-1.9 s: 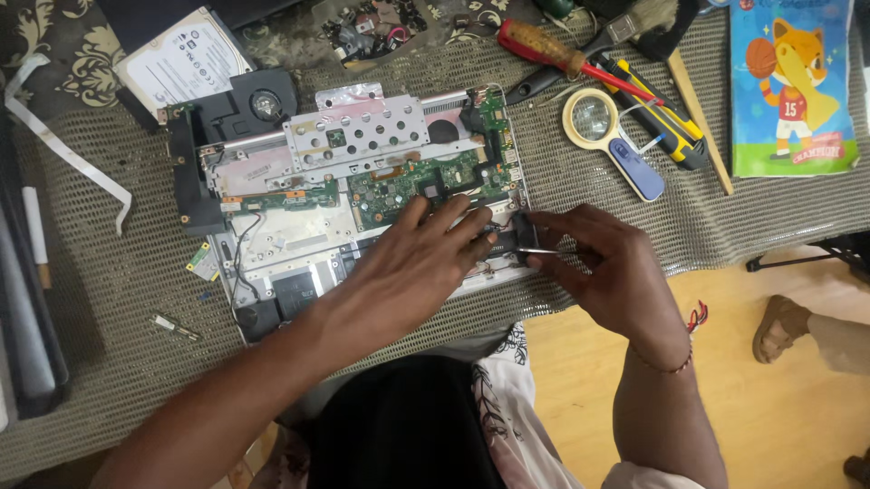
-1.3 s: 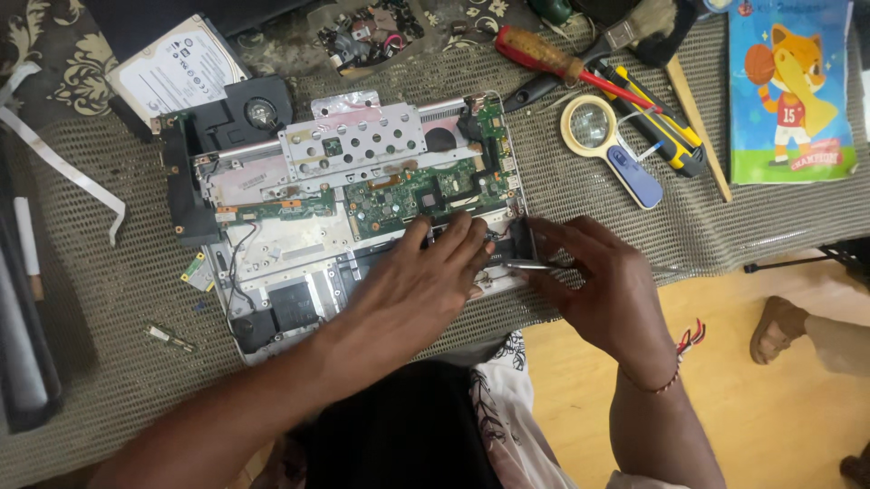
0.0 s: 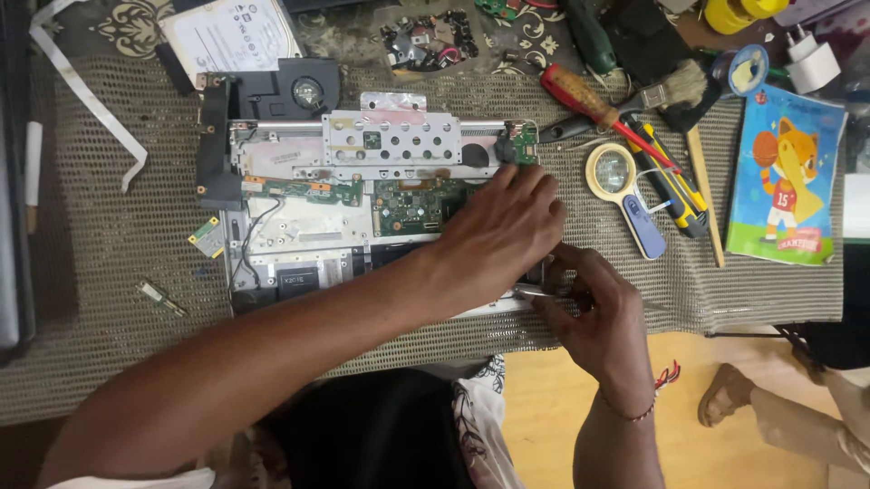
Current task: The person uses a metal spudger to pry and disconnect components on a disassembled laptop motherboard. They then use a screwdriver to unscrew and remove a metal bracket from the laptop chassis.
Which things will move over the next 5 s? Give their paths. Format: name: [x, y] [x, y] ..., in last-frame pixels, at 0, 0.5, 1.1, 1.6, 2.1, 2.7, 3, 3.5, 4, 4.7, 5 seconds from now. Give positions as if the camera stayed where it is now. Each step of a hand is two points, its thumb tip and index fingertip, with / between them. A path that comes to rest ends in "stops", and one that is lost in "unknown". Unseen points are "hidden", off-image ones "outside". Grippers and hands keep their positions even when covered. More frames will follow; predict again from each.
left hand: [522, 236]/[540, 226] [523, 238]/[545, 248] [520, 247]/[532, 253] [504, 253]/[508, 246] [526, 233]/[533, 232] [522, 233]/[536, 238] [485, 236]/[506, 237] [465, 280]/[499, 253] [469, 296]/[493, 268] [487, 291]/[518, 244] [486, 298]/[519, 245]
right hand: [530, 307]/[550, 258] [528, 303]/[548, 276] [522, 302]/[545, 276] [521, 303]/[538, 265] [530, 304]/[547, 261] [527, 301]/[545, 255] [523, 303]/[540, 253] [542, 299]/[540, 255] [560, 304]/[539, 257] [528, 290]/[538, 252] [525, 297]/[539, 247]

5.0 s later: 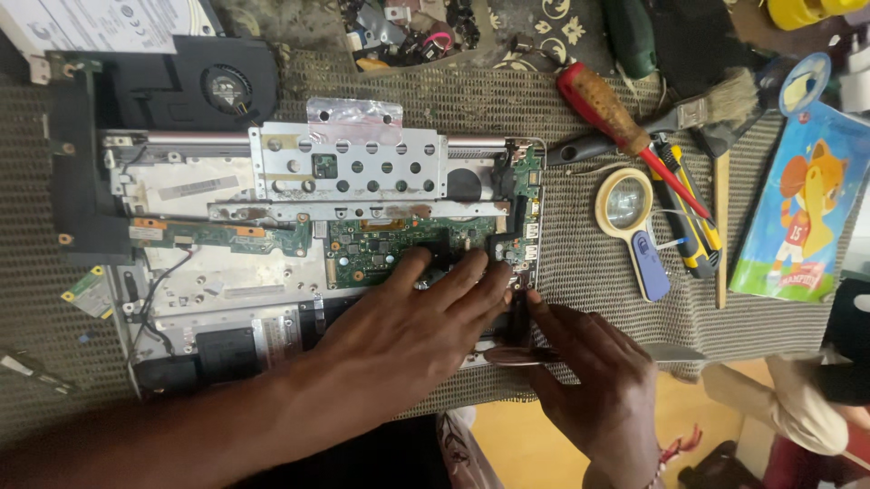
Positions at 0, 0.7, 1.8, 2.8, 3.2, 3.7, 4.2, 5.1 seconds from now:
metal tweezers: [538, 356] [536, 355] [547, 366] [524, 351] [526, 353] [530, 351] [532, 341] [568, 272]
left hand: [465, 358]/[509, 299] [498, 307]/[518, 300] [513, 309]/[512, 317] [465, 303]/[476, 301] [460, 313]/[479, 305] [400, 360]/[438, 347] [443, 372]/[492, 329] [444, 368]/[506, 321]
right hand: [511, 357]/[534, 306] [525, 360]/[542, 326] [506, 373]/[537, 344] [504, 367]/[528, 335] [504, 363]/[524, 328] [503, 367]/[525, 309] [513, 369]/[519, 311] [533, 303]/[543, 337]

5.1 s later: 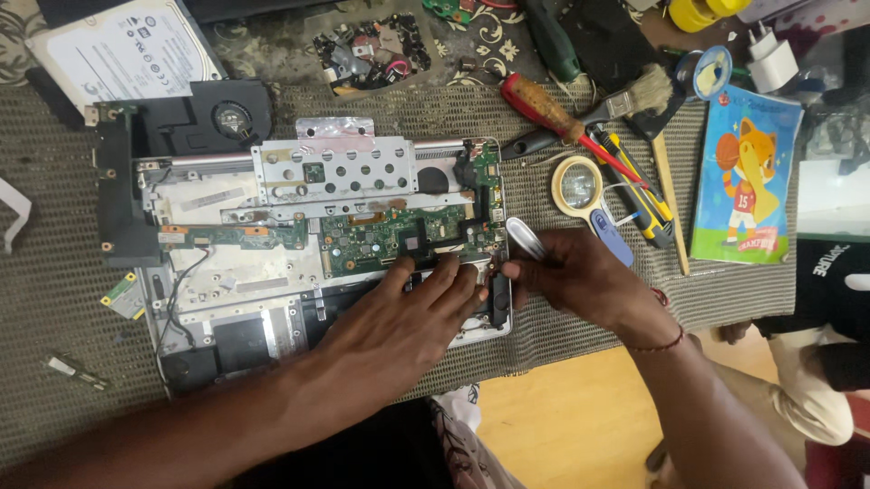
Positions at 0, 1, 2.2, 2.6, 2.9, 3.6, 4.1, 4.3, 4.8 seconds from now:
metal tweezers: [531, 246] [536, 243] [526, 246] [524, 247] [525, 244] [523, 254] [519, 262] [514, 265] [530, 260]
left hand: [435, 345]/[484, 296] [418, 339]/[485, 295] [395, 345]/[466, 302] [408, 363]/[465, 316] [410, 392]/[435, 354] [428, 391]/[452, 354] [436, 380]/[462, 366] [434, 375]/[479, 332] [418, 371]/[472, 328]
right hand: [504, 276]/[519, 306] [521, 266]/[526, 295] [499, 282]/[515, 299] [501, 286]/[518, 299] [505, 281]/[516, 303] [507, 288]/[520, 292] [502, 319]/[526, 298] [500, 314]/[525, 293] [513, 294]/[516, 297]

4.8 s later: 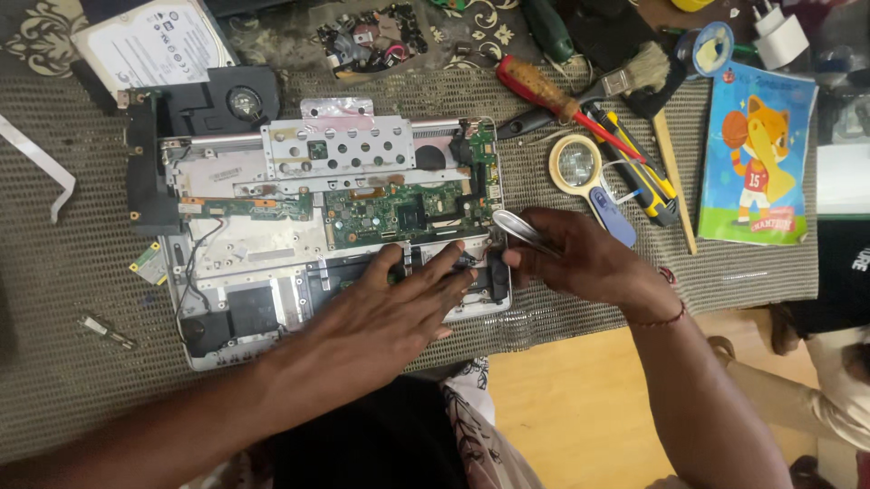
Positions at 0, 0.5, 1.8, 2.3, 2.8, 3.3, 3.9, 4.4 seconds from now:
metal tweezers: [525, 232] [518, 235] [520, 237] [519, 237] [519, 237] [541, 211] [505, 210] [514, 204]
left hand: [416, 339]/[467, 297] [430, 344]/[457, 317] [419, 338]/[460, 297] [393, 314]/[452, 298] [427, 315]/[481, 274] [417, 306]/[479, 279] stops
right hand: [507, 265]/[512, 270] [496, 267]/[530, 269] [503, 260]/[531, 271] [496, 283]/[513, 264] [495, 284]/[528, 265] [526, 244]/[539, 245] [488, 238]/[510, 239] [496, 230]/[491, 218]

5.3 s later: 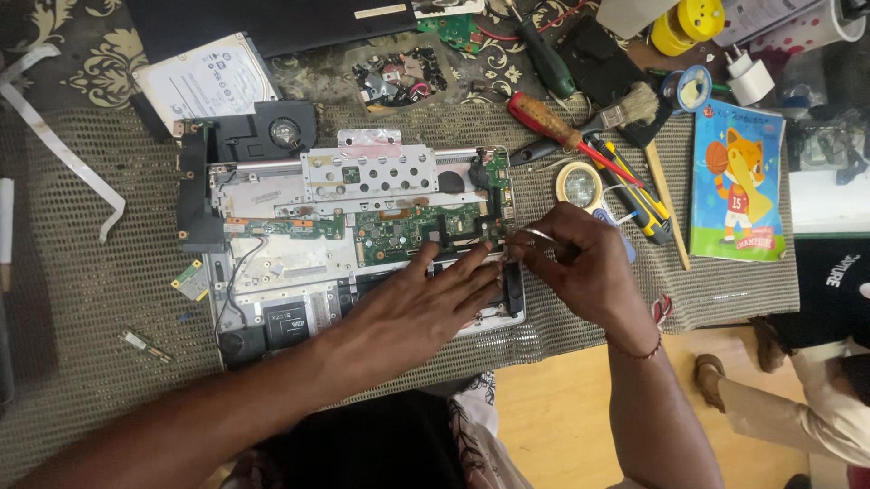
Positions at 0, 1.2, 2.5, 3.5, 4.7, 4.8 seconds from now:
metal tweezers: [544, 238] [534, 245] [529, 271] [527, 273] [692, 309] [676, 307]
left hand: [426, 318]/[500, 292] [450, 327]/[500, 293] [431, 316]/[498, 293] [455, 327]/[497, 287] stops
right hand: [513, 256]/[519, 251] [513, 259]/[518, 259] [526, 272]/[508, 269] [536, 273]/[514, 247] [640, 299]/[630, 288] [621, 298]/[615, 283]

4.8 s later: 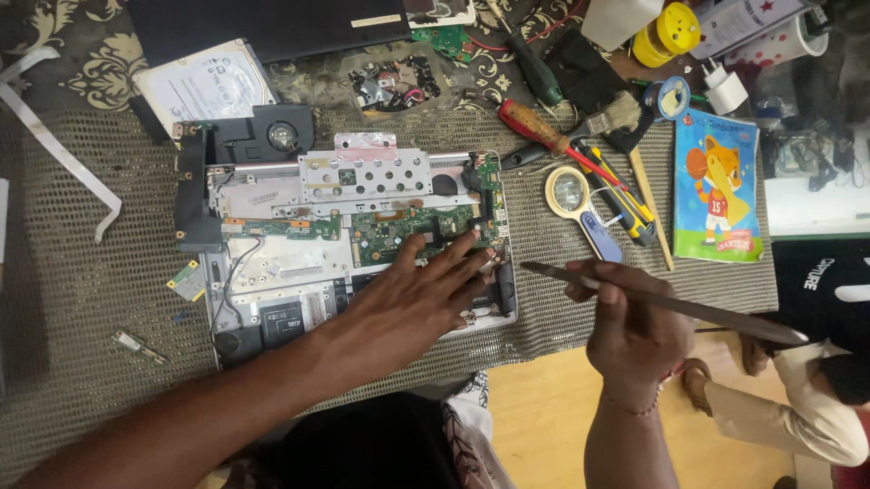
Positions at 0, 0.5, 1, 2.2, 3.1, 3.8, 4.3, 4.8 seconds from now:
metal tweezers: [663, 302] [633, 284] [632, 280] [637, 272] [637, 269] [554, 252] [509, 242] [500, 247]
left hand: [453, 326]/[489, 285] [451, 326]/[487, 284] [445, 327]/[488, 286] [449, 324]/[488, 284] [449, 324]/[488, 283] [457, 325]/[487, 275] [464, 332]/[483, 261] [468, 331]/[483, 257]
right hand: [612, 293]/[606, 280] [591, 277]/[585, 271] [592, 272]/[582, 268] [600, 283]/[593, 279] [600, 268]/[593, 265] [643, 263]/[617, 257] [505, 259]/[512, 255] [500, 264]/[503, 251]

